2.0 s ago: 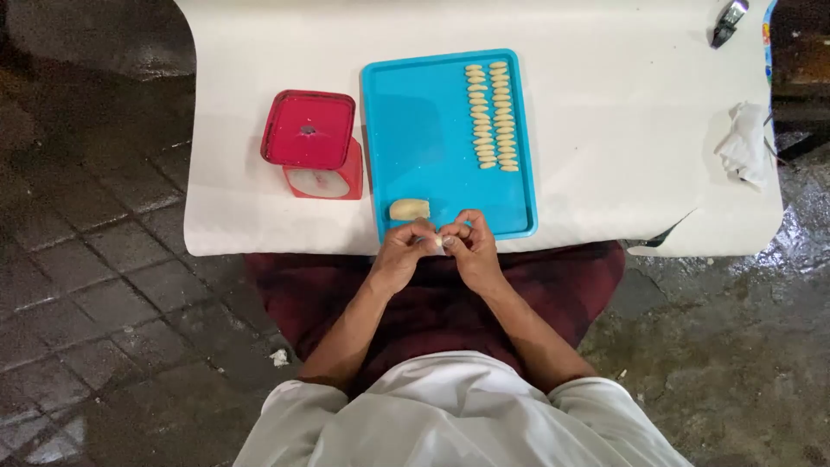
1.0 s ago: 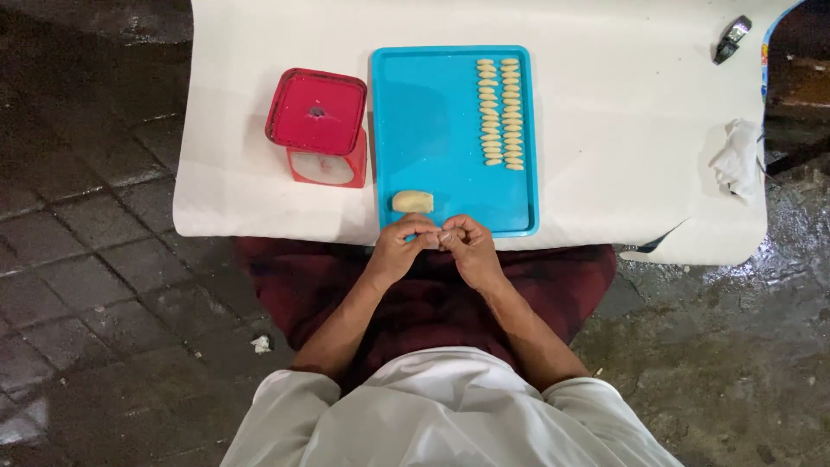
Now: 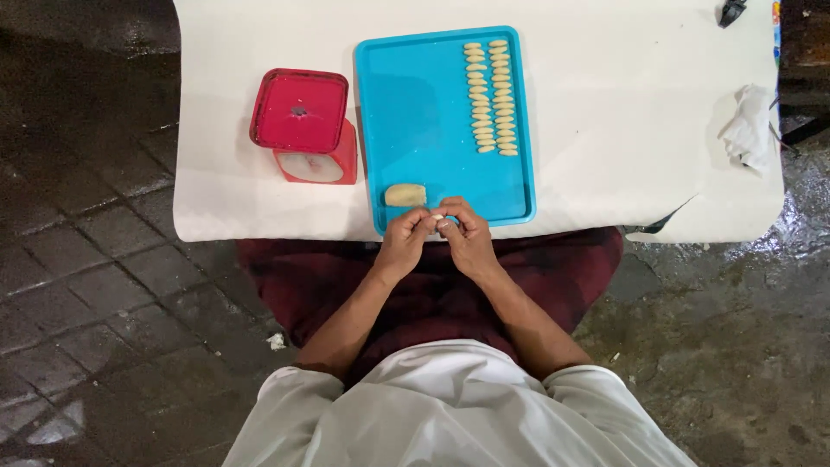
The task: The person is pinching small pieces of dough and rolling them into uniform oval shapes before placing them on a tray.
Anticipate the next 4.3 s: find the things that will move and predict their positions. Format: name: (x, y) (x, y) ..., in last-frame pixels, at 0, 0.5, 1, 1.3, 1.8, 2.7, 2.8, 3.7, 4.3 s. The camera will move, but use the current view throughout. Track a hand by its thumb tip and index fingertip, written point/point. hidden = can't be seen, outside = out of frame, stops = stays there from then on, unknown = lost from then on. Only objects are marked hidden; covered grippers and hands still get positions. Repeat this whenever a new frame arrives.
small piece of dough: (438, 217) (440, 217) (427, 209) (435, 204) (435, 192) (435, 203) (439, 202) (429, 195) (431, 208)
left hand: (434, 216)/(435, 232) (436, 215)/(441, 201) (430, 206)/(426, 219) (433, 208)/(429, 197) (430, 196)/(430, 190) (418, 197)/(431, 210) (420, 194)/(431, 200) (430, 201)/(433, 186) (426, 206)/(433, 200)
right hand: (438, 219)/(432, 215) (452, 207)/(448, 220) (427, 213)/(430, 197) (437, 200)/(433, 205) (442, 195)/(442, 188) (431, 205)/(433, 196) (436, 200)/(436, 200) (430, 206)/(434, 191) (435, 210)/(438, 202)

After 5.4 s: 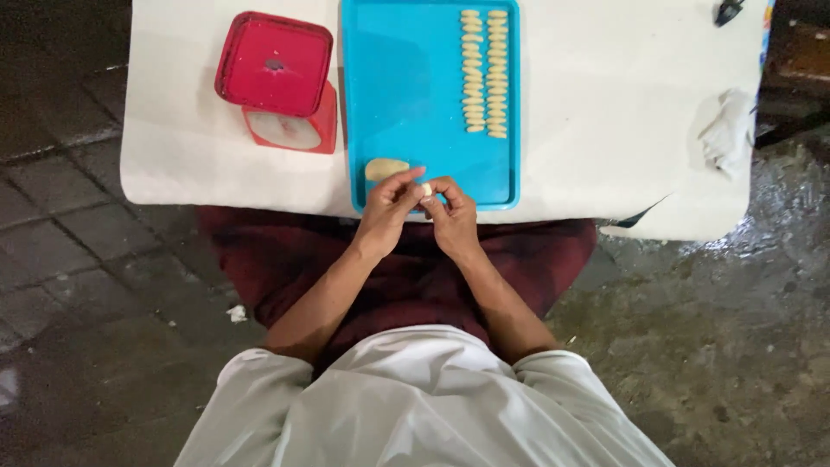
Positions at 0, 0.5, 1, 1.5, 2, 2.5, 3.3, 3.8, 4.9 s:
left hand: (423, 187)/(425, 173) (416, 190)/(422, 202) (414, 189)/(419, 194) (420, 196)/(419, 183) (420, 195)/(422, 189) (422, 201)/(427, 195) (414, 192)/(417, 197) (418, 194)/(418, 183) (417, 196)/(419, 186)

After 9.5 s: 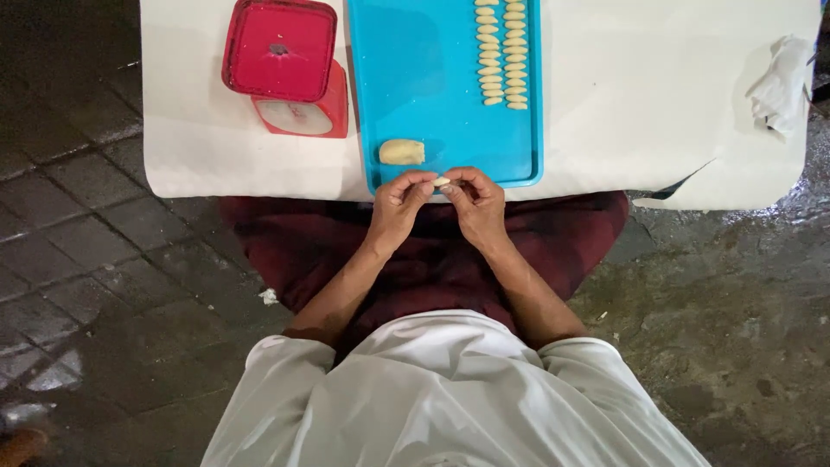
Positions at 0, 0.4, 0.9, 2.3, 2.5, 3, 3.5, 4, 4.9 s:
small piece of dough: (441, 182) (434, 179) (435, 184) (435, 175) (438, 177) (439, 189) (442, 192) (433, 201) (439, 196)
right hand: (444, 185)/(445, 176) (440, 185)/(435, 169) (441, 186)/(441, 178) (443, 181)/(434, 175) (443, 182)/(439, 173) (435, 189)/(438, 177) (439, 190)/(439, 183) (431, 200)/(424, 184) (432, 200)/(426, 190)

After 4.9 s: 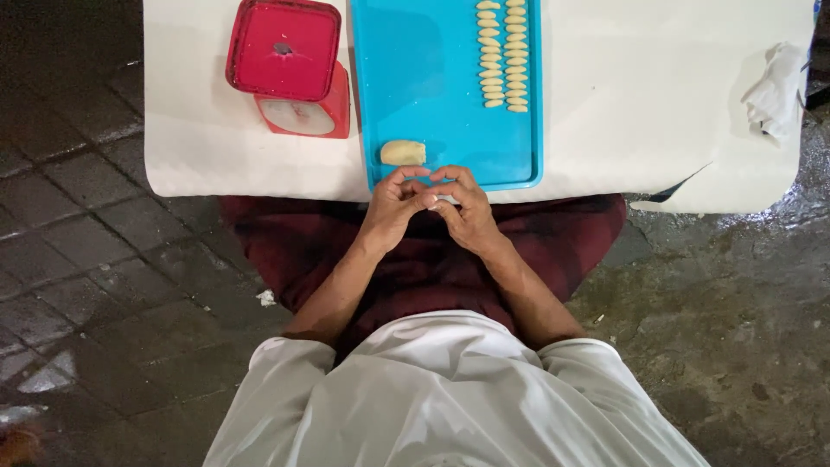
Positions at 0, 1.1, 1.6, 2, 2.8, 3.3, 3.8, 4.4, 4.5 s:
left hand: (435, 198)/(428, 175) (438, 193)/(438, 182) (430, 184)/(430, 156) (428, 182)/(427, 169) (435, 171)/(434, 174) (444, 191)/(458, 175) (446, 184)/(443, 205) (446, 195)/(445, 208) (447, 192)/(443, 208)
right hand: (430, 202)/(425, 193) (430, 197)/(430, 191) (439, 194)/(435, 179) (436, 186)/(436, 180) (442, 195)/(438, 182) (455, 192)/(447, 201) (442, 208)/(439, 196) stops

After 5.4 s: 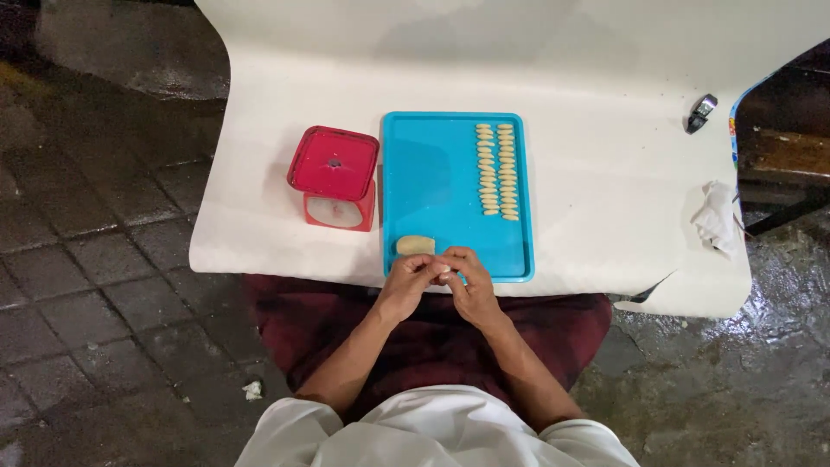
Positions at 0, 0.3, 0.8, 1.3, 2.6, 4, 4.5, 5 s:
left hand: (443, 264)/(446, 268) (444, 266)/(453, 264) (442, 259)/(434, 249) (440, 264)/(437, 276) (444, 267)/(437, 262) (444, 252)/(448, 247) stops

